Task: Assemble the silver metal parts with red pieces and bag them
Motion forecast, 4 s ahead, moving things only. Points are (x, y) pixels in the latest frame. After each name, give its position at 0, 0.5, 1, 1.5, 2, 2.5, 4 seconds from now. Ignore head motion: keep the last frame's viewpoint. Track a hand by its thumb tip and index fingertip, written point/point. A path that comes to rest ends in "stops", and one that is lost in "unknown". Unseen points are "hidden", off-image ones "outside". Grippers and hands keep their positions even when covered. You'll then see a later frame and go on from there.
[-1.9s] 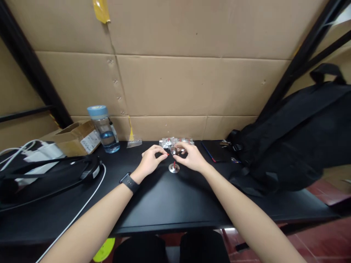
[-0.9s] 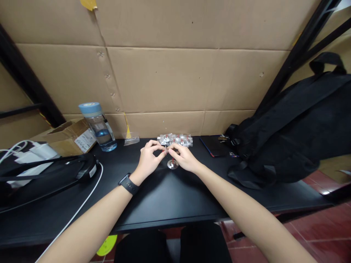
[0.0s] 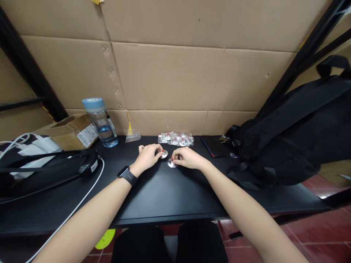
silver metal disc with red piece: (164, 154) (164, 150) (167, 150) (167, 151) (172, 151) (181, 149) (172, 150)
silver metal disc with red piece: (172, 163) (173, 147) (170, 150) (170, 151) (174, 151) (184, 149) (175, 151)
small clear plastic bag: (133, 137) (133, 137) (133, 137) (133, 137) (134, 137) (170, 151) (171, 156)
left hand: (162, 153)/(162, 154) (163, 150)/(162, 153) (169, 150)/(166, 152) (169, 151)/(167, 153) (142, 147)/(139, 141) (168, 170)/(168, 163) (171, 177)/(175, 169)
right hand: (175, 163)/(173, 162) (174, 148)/(176, 150) (170, 149)/(172, 150) (168, 157)/(166, 146) (170, 158)/(171, 147) (177, 159)/(179, 152) (173, 155)/(172, 151)

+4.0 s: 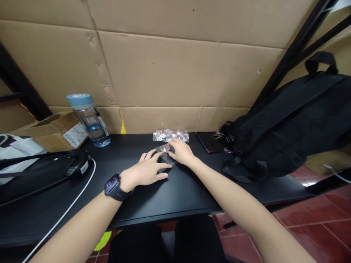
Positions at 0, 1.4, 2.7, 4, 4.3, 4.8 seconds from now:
small clear plastic bag: (166, 154) (165, 147) (163, 144) stops
left hand: (167, 175)/(171, 167) (158, 155)/(160, 144) (150, 150)/(143, 142) (151, 151)/(143, 143) stops
right hand: (169, 152)/(168, 149) (171, 149)/(168, 145) (176, 151)/(177, 147) (175, 151)/(182, 141) (173, 152)/(181, 140) (170, 151)/(174, 138)

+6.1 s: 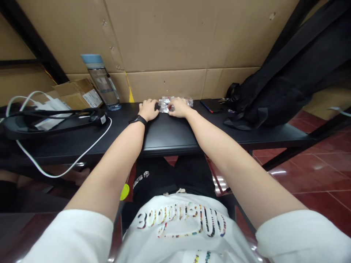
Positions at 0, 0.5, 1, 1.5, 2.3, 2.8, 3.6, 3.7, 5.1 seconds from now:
small clear plastic bag: (165, 108) (169, 112) (168, 108) (170, 96) (154, 88) (125, 103) (125, 103) (125, 103) hidden
small clear plastic bag: hidden hidden hidden hidden hidden (182, 102) (173, 94) (174, 93) hidden
left hand: (158, 111)/(159, 103) (166, 108)/(167, 108) (167, 121)/(167, 106) (163, 107)/(164, 102) (155, 103)/(159, 102) (154, 109)/(153, 107) (158, 111)/(160, 99) (159, 111)/(164, 99) (144, 111)/(146, 108)
right hand: (168, 113)/(168, 110) (166, 108)/(170, 110) (169, 95)/(172, 99) (175, 87)/(176, 92) (174, 99)/(174, 97) (180, 109)/(179, 105) (175, 87)/(172, 91) (179, 85)/(176, 90) (184, 106)/(184, 105)

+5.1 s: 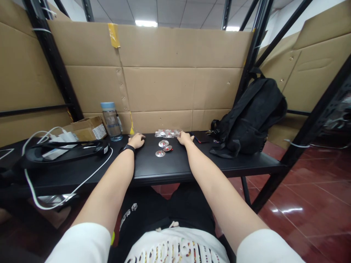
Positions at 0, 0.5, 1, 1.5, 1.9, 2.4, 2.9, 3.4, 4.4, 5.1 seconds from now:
small clear plastic bag: (177, 134) (165, 134) (163, 139) (163, 137) (160, 134) (163, 132) (157, 129) (159, 131) (139, 135) (147, 134)
left hand: (144, 142)/(146, 139) (148, 135)/(150, 135) (164, 146)/(163, 138) (164, 139)/(163, 136) (158, 134)/(158, 134) (160, 131)/(160, 138) (152, 133)/(153, 128) (159, 141)/(158, 128) (140, 128)/(137, 127) (148, 139)/(147, 131)
right hand: (178, 138)/(179, 137) (168, 130)/(167, 134) (164, 133)/(164, 135) (164, 132)/(165, 131) (164, 129)/(166, 137) (166, 125)/(165, 134) (161, 123)/(160, 129) (159, 123)/(163, 127) (172, 139)/(169, 136) (174, 137)/(173, 135)

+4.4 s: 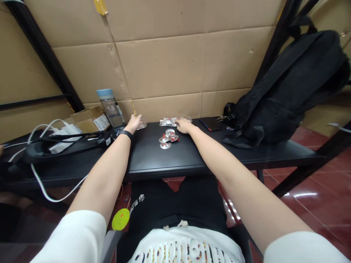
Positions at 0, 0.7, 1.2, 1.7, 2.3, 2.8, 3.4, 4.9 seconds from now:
small clear plastic bag: (141, 125) (150, 123) (141, 125) (141, 125) (141, 125) hidden hidden hidden
small clear plastic bag: hidden (177, 122) (171, 124) (170, 126) (171, 119) (146, 123) hidden (137, 126)
small clear plastic bag: hidden hidden hidden hidden hidden hidden (181, 122) (173, 118)
left hand: (142, 117)/(139, 116) (151, 129)/(150, 121) (165, 123)/(165, 121) (162, 123)/(164, 115) (166, 123)/(170, 124) (147, 123)/(145, 119) unknown
right hand: (178, 128)/(175, 124) (180, 126)/(179, 123) (174, 119)/(173, 120) (173, 117)/(172, 118) (176, 109)/(175, 115) (172, 124)/(173, 126) (184, 129)/(183, 126) (179, 107)/(176, 113)

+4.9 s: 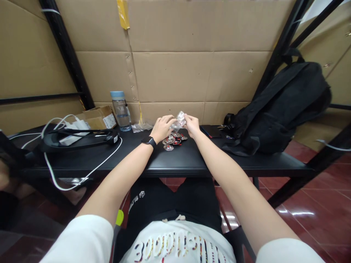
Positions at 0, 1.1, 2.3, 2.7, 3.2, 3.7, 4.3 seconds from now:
small clear plastic bag: (179, 121) (146, 126) (146, 126) hidden hidden hidden hidden
small clear plastic bag: hidden (183, 127) (177, 125) (176, 123) (144, 124) stops
small clear plastic bag: hidden hidden hidden hidden hidden (188, 129) (175, 131)
left hand: (171, 130)/(177, 122) (140, 117)/(138, 118) (169, 133)/(171, 127) (173, 131)/(179, 124) (138, 116)/(136, 113) (136, 116)/(139, 117) (174, 133)/(173, 123)
right hand: (184, 112)/(181, 118) (183, 131)/(183, 126) (180, 115)/(177, 116) (181, 113)/(178, 115) (187, 128)/(186, 125) (190, 131)/(188, 129) (174, 123)/(175, 124)

